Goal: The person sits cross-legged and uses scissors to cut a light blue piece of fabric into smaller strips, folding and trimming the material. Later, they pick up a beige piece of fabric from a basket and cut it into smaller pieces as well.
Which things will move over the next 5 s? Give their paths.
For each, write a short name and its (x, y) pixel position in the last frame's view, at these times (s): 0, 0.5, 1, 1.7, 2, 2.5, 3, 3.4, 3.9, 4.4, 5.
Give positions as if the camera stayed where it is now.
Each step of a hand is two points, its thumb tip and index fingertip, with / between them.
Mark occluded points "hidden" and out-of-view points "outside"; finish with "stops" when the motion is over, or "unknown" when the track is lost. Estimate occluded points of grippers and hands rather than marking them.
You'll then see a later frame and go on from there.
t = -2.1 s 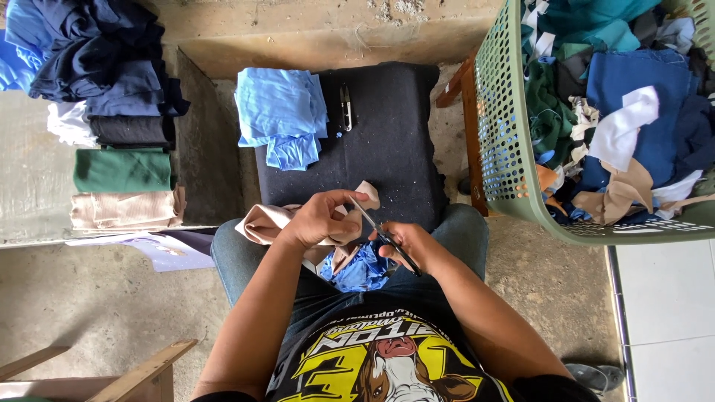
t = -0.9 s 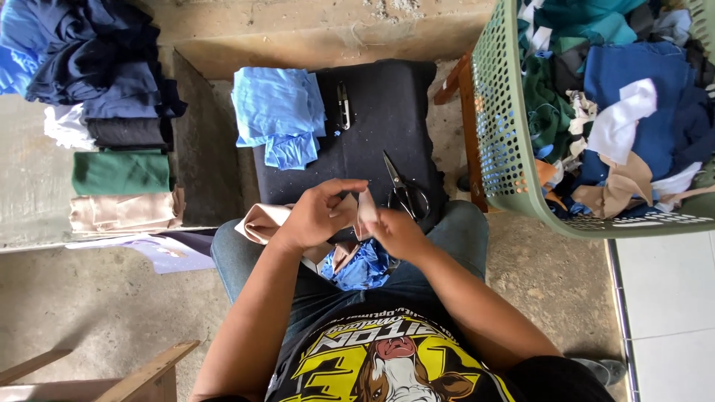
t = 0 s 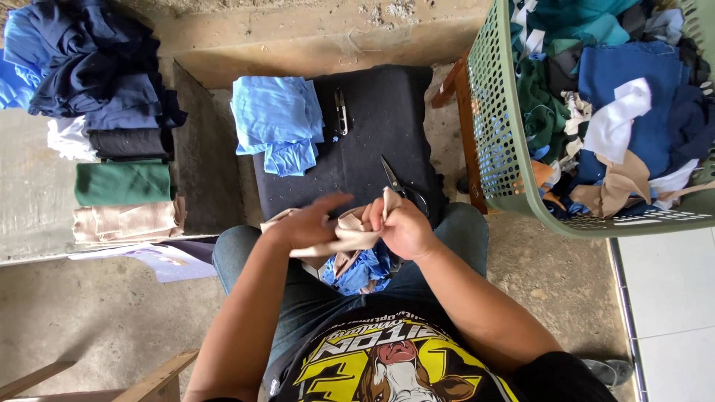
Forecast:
beige fabric: (337, 231) (348, 187) (345, 187) (347, 190) (342, 192) (323, 209) (339, 192) (340, 202) (339, 209) (344, 220) (336, 217)
left hand: (339, 229)/(352, 198) (321, 183)/(322, 176) (317, 198)/(288, 178) (330, 206)/(324, 208) (323, 199)/(315, 195) (307, 216)/(300, 205) (301, 190)/(298, 180) (308, 211)/(301, 210) (300, 207)/(298, 196) (296, 234)/(293, 228) (289, 222)/(290, 209)
right hand: (385, 222)/(375, 228) (392, 183)/(407, 125) (379, 185)/(412, 163) (377, 203)/(383, 205) (381, 198)/(391, 199) (358, 181)/(357, 182) (384, 160)/(392, 149) (366, 197)/(381, 190) (381, 195)/(385, 188) (386, 220)/(387, 205) (393, 192)/(389, 182)

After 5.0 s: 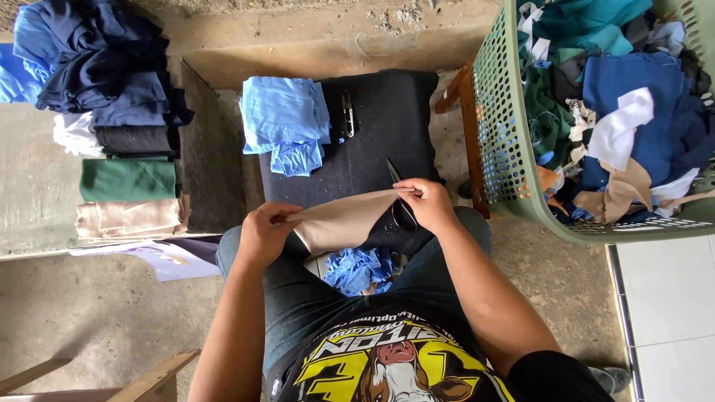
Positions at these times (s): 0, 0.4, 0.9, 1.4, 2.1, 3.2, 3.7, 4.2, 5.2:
beige fabric: (343, 218) (344, 203) (353, 195) (350, 201) (350, 204) (362, 200) (356, 208) (350, 206) (361, 212)
left hand: (297, 222)/(298, 209) (291, 203)/(291, 182) (301, 191)/(305, 183) (303, 199)/(301, 192) (291, 194)/(300, 186) (322, 195)/(317, 194) (312, 192)/(313, 184) (311, 203)/(309, 194) (348, 216)/(339, 211)
right hand: (399, 195)/(396, 185) (416, 169)/(411, 153) (419, 154)/(418, 150) (404, 178)/(410, 156) (409, 181)/(408, 178) (410, 184)/(411, 172) (411, 187)/(410, 179) (399, 196)/(399, 185) (383, 205)/(382, 194)

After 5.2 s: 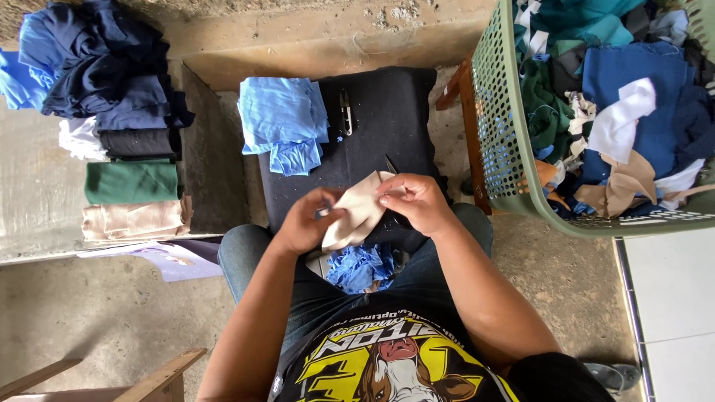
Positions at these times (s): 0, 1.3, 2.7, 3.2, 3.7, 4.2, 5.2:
beige fabric: (357, 209) (352, 204) (345, 219) (347, 219) (344, 211) (349, 211) (360, 207)
left hand: (345, 213)/(337, 208) (315, 203)/(304, 180) (307, 220)/(306, 205) (303, 216)/(301, 201) (295, 197)/(293, 187) (298, 192)/(299, 189) (325, 203)/(322, 185)
right hand: (380, 202)/(378, 190) (400, 188)/(406, 175) (380, 244)/(369, 205) (388, 210)/(385, 210) (395, 198)/(390, 191) (405, 193)/(401, 183) (405, 185)/(402, 183)

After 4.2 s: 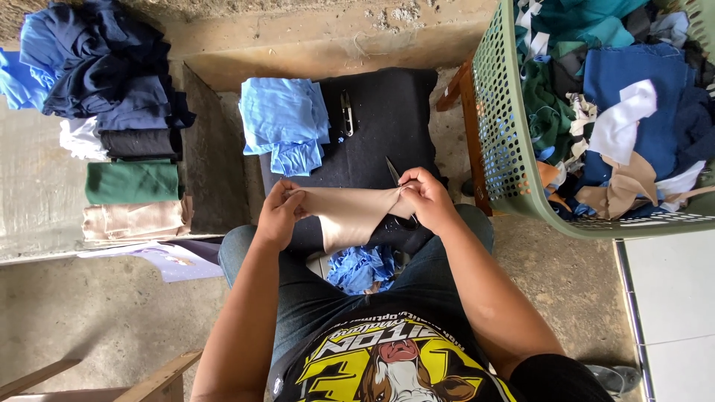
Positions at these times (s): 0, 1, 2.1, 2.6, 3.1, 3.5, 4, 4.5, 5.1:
beige fabric: (350, 211) (360, 208) (362, 206) (358, 199) (355, 194) (355, 198) (352, 198) (351, 202) (358, 201)
left hand: (298, 192)/(300, 189) (326, 204)/(323, 185) (333, 215)/(312, 183) (331, 211)/(328, 213) (325, 171)/(333, 172) (338, 202)/(349, 209) (352, 225)/(347, 209) (329, 219)/(343, 212) (354, 254)/(343, 241)
right hand: (405, 193)/(401, 183) (405, 186)/(402, 184) (400, 191)/(399, 182) (392, 184)/(400, 166) (354, 236)/(351, 232) (352, 225)/(351, 219) (369, 228)/(367, 190) (377, 229)/(367, 175) (372, 213)/(380, 157)

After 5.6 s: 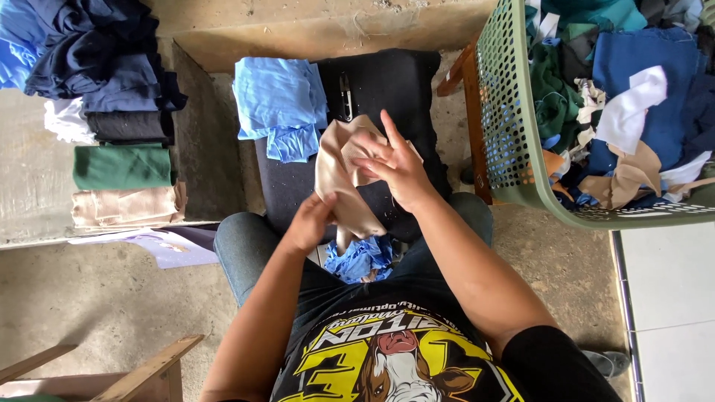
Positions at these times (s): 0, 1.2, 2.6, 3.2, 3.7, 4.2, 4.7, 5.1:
black-handled scissors: (409, 183) (409, 183) (409, 183) (407, 187) (407, 189) (417, 209) (401, 248) (385, 241)
beige fabric: (347, 174) (359, 177) (356, 177) (361, 177) (362, 174) (358, 174) (356, 168) (354, 166)
left hand: (334, 194)/(342, 199) (314, 179)/(335, 213) (339, 207)/(341, 206) (355, 230)/(360, 225) (354, 226)/(352, 223) (354, 229)/(357, 211) (352, 218)/(347, 186) (354, 220)/(347, 185)
right hand: (368, 164)/(387, 114) (376, 219)/(366, 178) (368, 205)/(370, 161) (380, 166)/(387, 166) (407, 206)/(417, 195) (399, 220)/(422, 207) (406, 272)/(392, 253) (387, 267)/(374, 239)

